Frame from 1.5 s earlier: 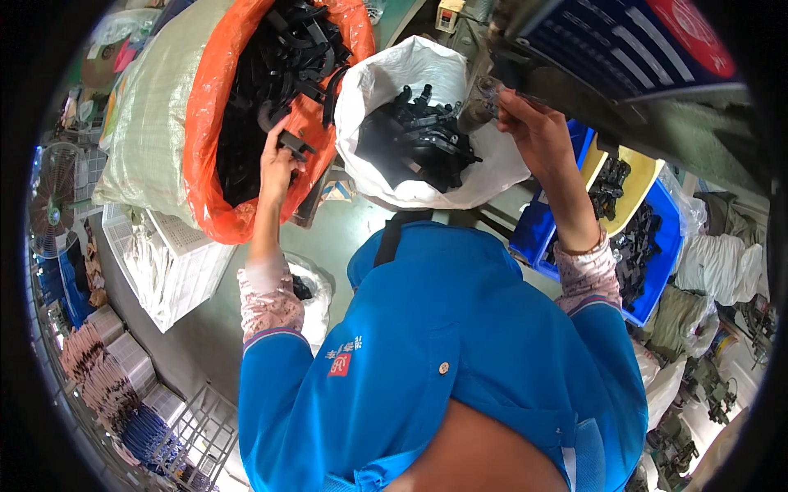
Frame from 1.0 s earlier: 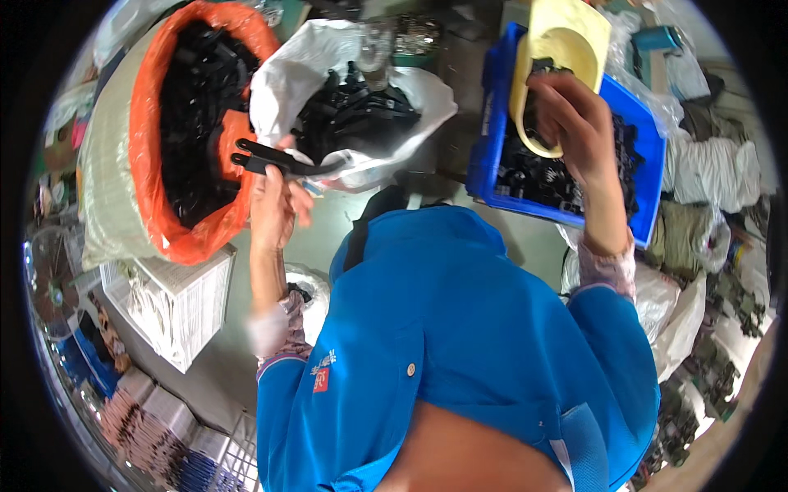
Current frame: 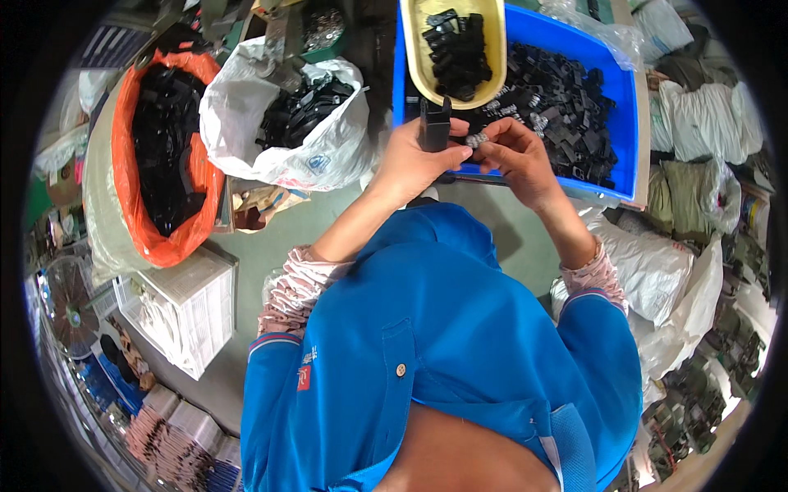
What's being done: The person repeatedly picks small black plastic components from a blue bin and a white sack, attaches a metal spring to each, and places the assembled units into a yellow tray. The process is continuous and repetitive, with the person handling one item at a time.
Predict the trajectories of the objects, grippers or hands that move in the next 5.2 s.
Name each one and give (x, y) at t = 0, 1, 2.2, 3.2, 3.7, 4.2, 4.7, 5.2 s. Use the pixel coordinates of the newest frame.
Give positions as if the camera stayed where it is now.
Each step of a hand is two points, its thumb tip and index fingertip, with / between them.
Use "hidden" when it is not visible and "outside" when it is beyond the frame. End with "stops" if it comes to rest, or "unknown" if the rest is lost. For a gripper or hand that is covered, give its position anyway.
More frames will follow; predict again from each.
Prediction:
black curved plastic lever: (435, 130) (488, 136) (515, 108) (456, 112) (402, 111) (357, 120) (339, 127) (298, 114)
small metal coil spring: (474, 141) (526, 156) (543, 137) (506, 122) (449, 111) (393, 108) (371, 113) (323, 108)
small black plastic block: hidden hidden hidden (589, 136) (475, 108) (425, 101) (386, 107) (341, 98)
left hand: (466, 149)/(463, 130) (521, 149)/(510, 141) (539, 120)/(536, 122) (496, 125)/(495, 113) (443, 119)/(439, 110) (392, 120)/(386, 105) (358, 128)/(351, 117) (321, 118)/(311, 109)
right hand: (487, 145)/(485, 137) (534, 163)/(535, 153) (550, 146)/(553, 134) (595, 143)/(592, 136) (474, 116)/(467, 96) (447, 87)/(424, 86) (401, 103)/(387, 92) (359, 94)/(352, 84)

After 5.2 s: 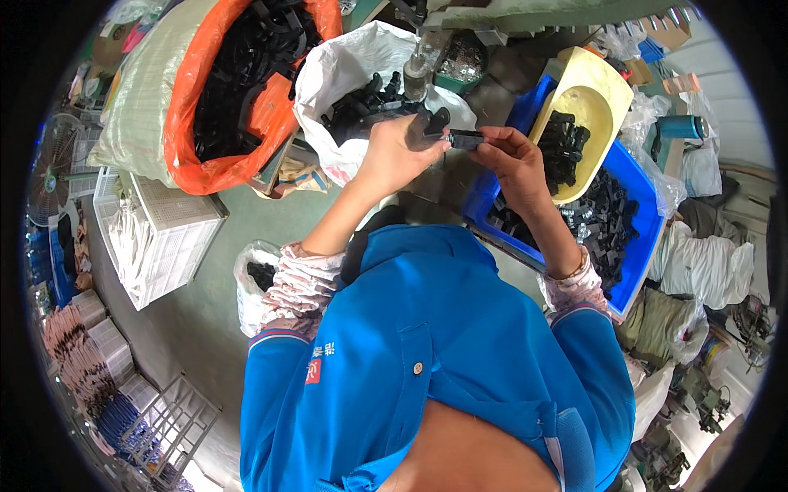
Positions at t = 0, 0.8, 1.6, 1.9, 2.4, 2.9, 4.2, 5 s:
black curved plastic lever: (425, 130) (387, 92) (420, 127) (450, 143) (450, 166) (439, 129) (406, 70) (423, 88)
small metal coil spring: (448, 139) (438, 88) hidden hidden hidden hidden hidden hidden
small black plastic block: (467, 140) (452, 88) (458, 108) (474, 135) hidden hidden hidden hidden
black plastic hinge piece: hidden hidden hidden hidden hidden (505, 123) (439, 69) (466, 77)
left hand: (445, 147)/(438, 133) (393, 81)/(405, 73) (436, 129)/(447, 120) (462, 154)/(458, 136) (462, 175)/(445, 173) (448, 146)/(431, 140) (405, 76)/(405, 60) (398, 79)/(394, 66)
right hand: (486, 147)/(482, 134) (474, 92)/(465, 79) (471, 108)/(468, 97) (483, 152)/(479, 139) (566, 163)/(557, 144) (524, 116)/(518, 126) (452, 65)/(443, 63) (477, 84)/(480, 72)

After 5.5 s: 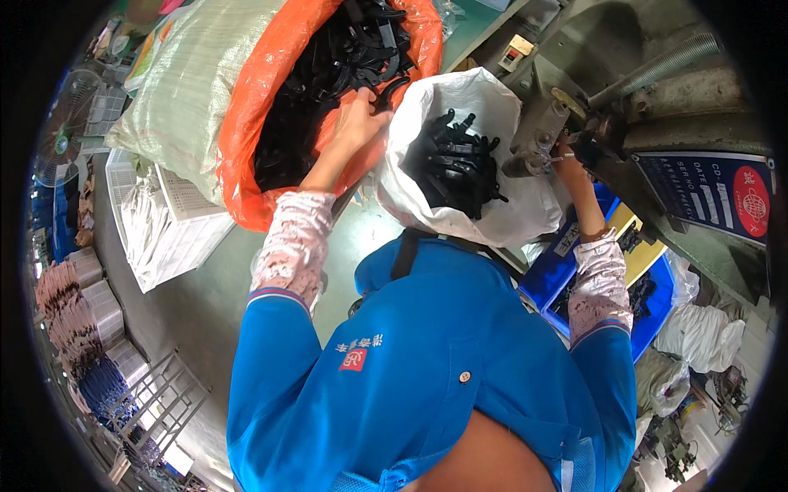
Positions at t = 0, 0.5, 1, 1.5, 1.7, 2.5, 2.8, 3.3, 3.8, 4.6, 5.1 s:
black curved plastic lever: hidden (319, 104) (434, 167) (457, 206) (472, 226) (569, 290) (583, 293) (586, 297) (586, 301) (588, 302) (587, 291)
small black plastic block: hidden hidden hidden hidden hidden hidden hidden hidden hidden (630, 338) (594, 311)
left hand: (384, 113)/(370, 99) (309, 108)/(289, 92) (414, 120)/(440, 101) (464, 167)/(480, 156) (485, 191)/(500, 180) (570, 307)/(569, 297) (583, 310)/(587, 297) (592, 312)/(595, 305) (590, 318)/(589, 311) (596, 314)/(598, 305) (594, 307)/(598, 297)
right hand: (551, 154)/(556, 133) (553, 155)/(556, 137) (563, 150)/(562, 141) (555, 151)/(540, 144) (595, 185)/(581, 172) (579, 300)/(579, 295) (589, 316)/(591, 311) (595, 325)/(597, 319) (591, 330)/(593, 322) (623, 332)/(633, 324) (604, 314)/(599, 298)

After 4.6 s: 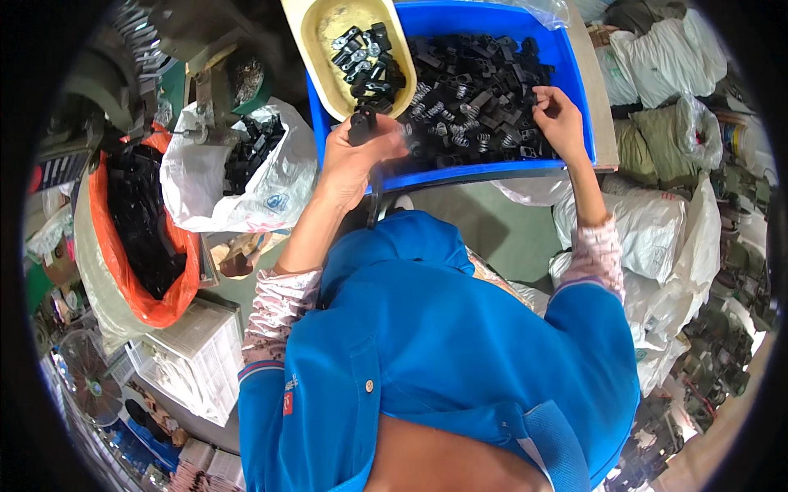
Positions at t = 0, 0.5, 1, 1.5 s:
black curved plastic lever: (367, 138) (329, 138) (277, 161) (269, 166)
small metal coil spring: (408, 138) (363, 127) (303, 141) hidden
small black plastic block: (549, 107) (386, 136) (318, 131) (308, 139)
left hand: (395, 136)/(393, 125) (361, 138)/(353, 126) (302, 150)/(296, 145) (292, 152)/(290, 151)
right hand: (533, 109)/(534, 91) (396, 125)/(378, 120) (326, 115)/(317, 126) (305, 119)/(320, 132)

